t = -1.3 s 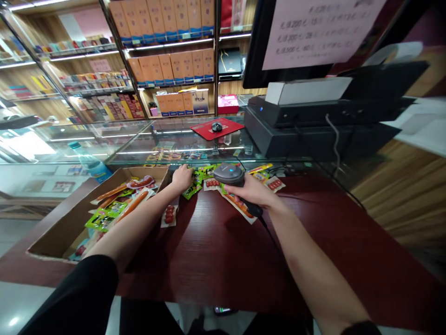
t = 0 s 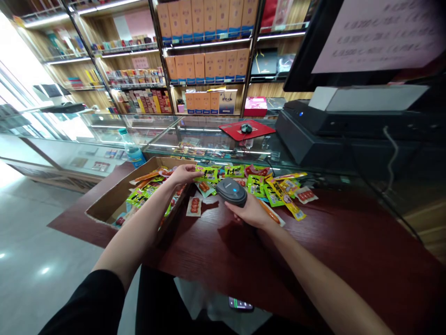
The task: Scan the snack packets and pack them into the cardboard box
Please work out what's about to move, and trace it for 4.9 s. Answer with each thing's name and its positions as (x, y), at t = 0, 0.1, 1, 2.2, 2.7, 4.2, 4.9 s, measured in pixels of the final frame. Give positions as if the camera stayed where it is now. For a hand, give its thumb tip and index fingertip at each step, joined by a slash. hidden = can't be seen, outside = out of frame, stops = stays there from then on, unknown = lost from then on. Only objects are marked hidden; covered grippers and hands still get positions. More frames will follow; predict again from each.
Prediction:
handheld barcode scanner: (232, 192) (232, 192) (229, 195) (243, 190) (238, 191) (237, 196) (228, 199)
left hand: (206, 174)/(202, 172) (207, 173)/(203, 172) (159, 169)/(155, 168) (212, 198)/(214, 194) (213, 185)/(211, 181) (217, 192)/(213, 186) (150, 170)/(146, 167)
right hand: (225, 203)/(224, 196) (225, 203)/(224, 197) (222, 207)/(224, 204) (239, 203)/(245, 205) (234, 206)/(233, 198) (234, 209)/(236, 205) (225, 213)/(225, 205)

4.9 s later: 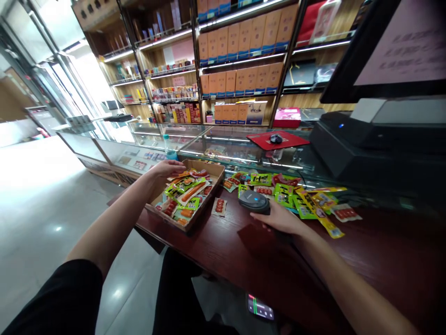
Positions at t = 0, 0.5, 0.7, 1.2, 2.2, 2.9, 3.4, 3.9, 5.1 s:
handheld barcode scanner: (254, 202) (276, 194) (279, 193) (279, 194) (267, 197) (253, 199) (234, 198) (254, 210) (268, 221)
green snack packet: (243, 189) (243, 189) (243, 189) (247, 194) (243, 187) (218, 173) hidden hidden hidden
red mini sausage packet: (220, 207) (220, 207) (220, 207) (220, 207) (220, 207) (220, 207) (220, 207) (221, 214) (238, 199)
left hand: (187, 168)/(183, 166) (240, 183)/(235, 179) (245, 190)/(243, 187) (245, 195)/(244, 191) (244, 188)/(240, 185) (220, 174)/(214, 172) (205, 185)/(201, 182) (223, 223)/(224, 213) (238, 202)/(234, 195)
right hand: (251, 214)/(250, 208) (271, 204)/(277, 209) (274, 204)/(281, 211) (274, 206)/(279, 211) (263, 209)/(267, 210) (249, 211)/(252, 207) (230, 210)/(231, 203) (249, 223)/(256, 222) (259, 232)/(263, 228)

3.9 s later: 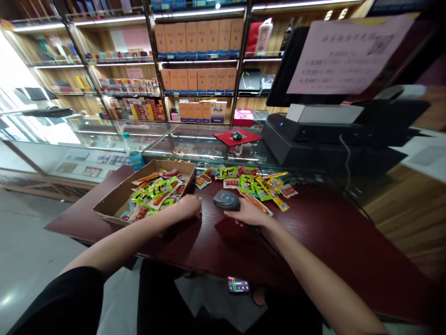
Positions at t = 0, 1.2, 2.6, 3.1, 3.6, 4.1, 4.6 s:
handheld barcode scanner: (226, 200) (239, 207) (248, 206) (295, 218) (278, 217) (232, 204) (223, 202)
red mini sausage packet: (197, 210) (211, 193) hidden hidden hidden hidden hidden
green snack packet: hidden hidden hidden (242, 186) (234, 192) (211, 185) hidden
left hand: (200, 218)/(199, 208) (212, 195)/(208, 189) (233, 193)/(227, 189) (250, 188)/(241, 185) (241, 194)/(234, 189) (214, 186)/(207, 181) unknown
right hand: (224, 213)/(229, 211) (232, 219)/(235, 214) (241, 221)/(242, 209) (288, 228)/(289, 230) (272, 230)/(272, 227) (226, 218)/(228, 212) (216, 217)/(220, 212)

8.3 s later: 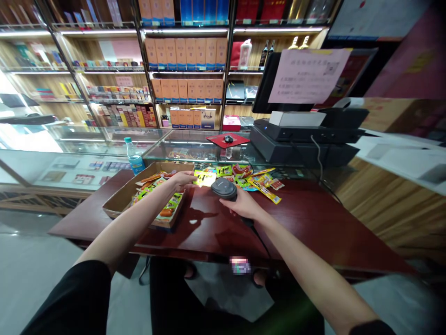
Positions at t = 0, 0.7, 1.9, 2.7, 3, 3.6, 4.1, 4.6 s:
handheld barcode scanner: (224, 189) (206, 191) (304, 203) (269, 195) (236, 189) (221, 188) (206, 190) (233, 190)
long yellow snack packet: (267, 192) (267, 192) (270, 193) (236, 180) (206, 179) (195, 180) (154, 190) hidden
left hand: (201, 181)/(198, 176) (155, 174)/(154, 172) (269, 192)/(267, 188) (233, 184)/(232, 178) (201, 183)/(203, 176) (190, 186)/(191, 178) (160, 180)/(160, 172) (199, 182)/(198, 175)
right hand: (220, 201)/(221, 195) (203, 203)/(206, 200) (298, 211)/(299, 213) (265, 204)/(266, 205) (231, 200)/(233, 200) (216, 201)/(218, 197) (203, 202)/(207, 199) (229, 202)/(231, 200)

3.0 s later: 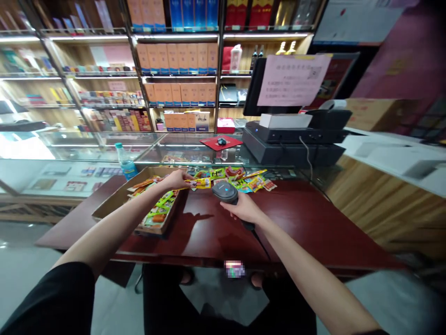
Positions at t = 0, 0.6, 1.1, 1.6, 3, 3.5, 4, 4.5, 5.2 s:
handheld barcode scanner: (226, 192) (211, 192) (196, 194) (223, 193) (238, 192) (210, 186) (209, 186) (205, 188) (283, 195)
long yellow snack packet: (197, 183) (185, 185) (144, 196) hidden hidden hidden hidden hidden hidden
long orange sausage packet: (239, 200) (239, 200) (239, 200) hidden (203, 194) (181, 192) (177, 190) (155, 204) (155, 204)
left hand: (193, 187)/(194, 180) (181, 190)/(182, 182) (150, 185)/(150, 177) (190, 186)/(190, 179) (210, 190)/(210, 189) (184, 191)/(185, 189) (180, 189)/(180, 187) (157, 182)/(157, 179) (248, 189)/(244, 186)
right hand: (221, 204)/(223, 203) (207, 205)/(209, 201) (193, 207)/(198, 204) (219, 206)/(222, 203) (233, 203)/(238, 207) (205, 198)/(211, 202) (204, 199)/(210, 201) (200, 200)/(205, 201) (277, 204)/(279, 208)

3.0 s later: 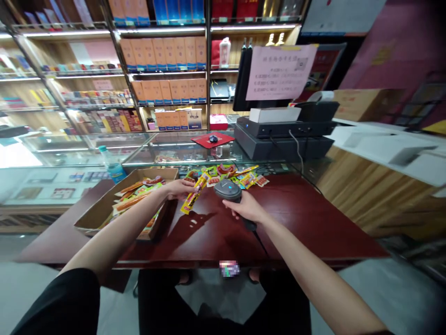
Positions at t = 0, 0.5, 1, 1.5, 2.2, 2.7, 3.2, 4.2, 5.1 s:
handheld barcode scanner: (228, 191) (199, 186) (197, 187) (193, 189) (273, 192) (296, 196) (249, 188) (193, 189) (239, 186)
long orange sausage packet: (194, 195) (169, 195) (165, 193) (143, 210) stops
yellow snack packet: hidden hidden hidden (248, 180) (248, 180) (249, 179) (223, 182) (149, 177) hidden
left hand: (200, 191)/(200, 189) (172, 194)/(173, 191) (167, 191)/(169, 189) (143, 185)/(144, 182) (240, 186)/(236, 183) (248, 183)/(248, 177) (224, 183)/(218, 181) (151, 178)/(149, 179) (222, 181)/(217, 181)
right hand: (223, 202)/(228, 206) (193, 199)/(200, 203) (192, 201)/(199, 202) (189, 202)/(194, 202) (267, 201)/(270, 204) (289, 204)/(291, 207) (244, 197)/(247, 201) (189, 201)/(194, 202) (234, 195)/(238, 199)

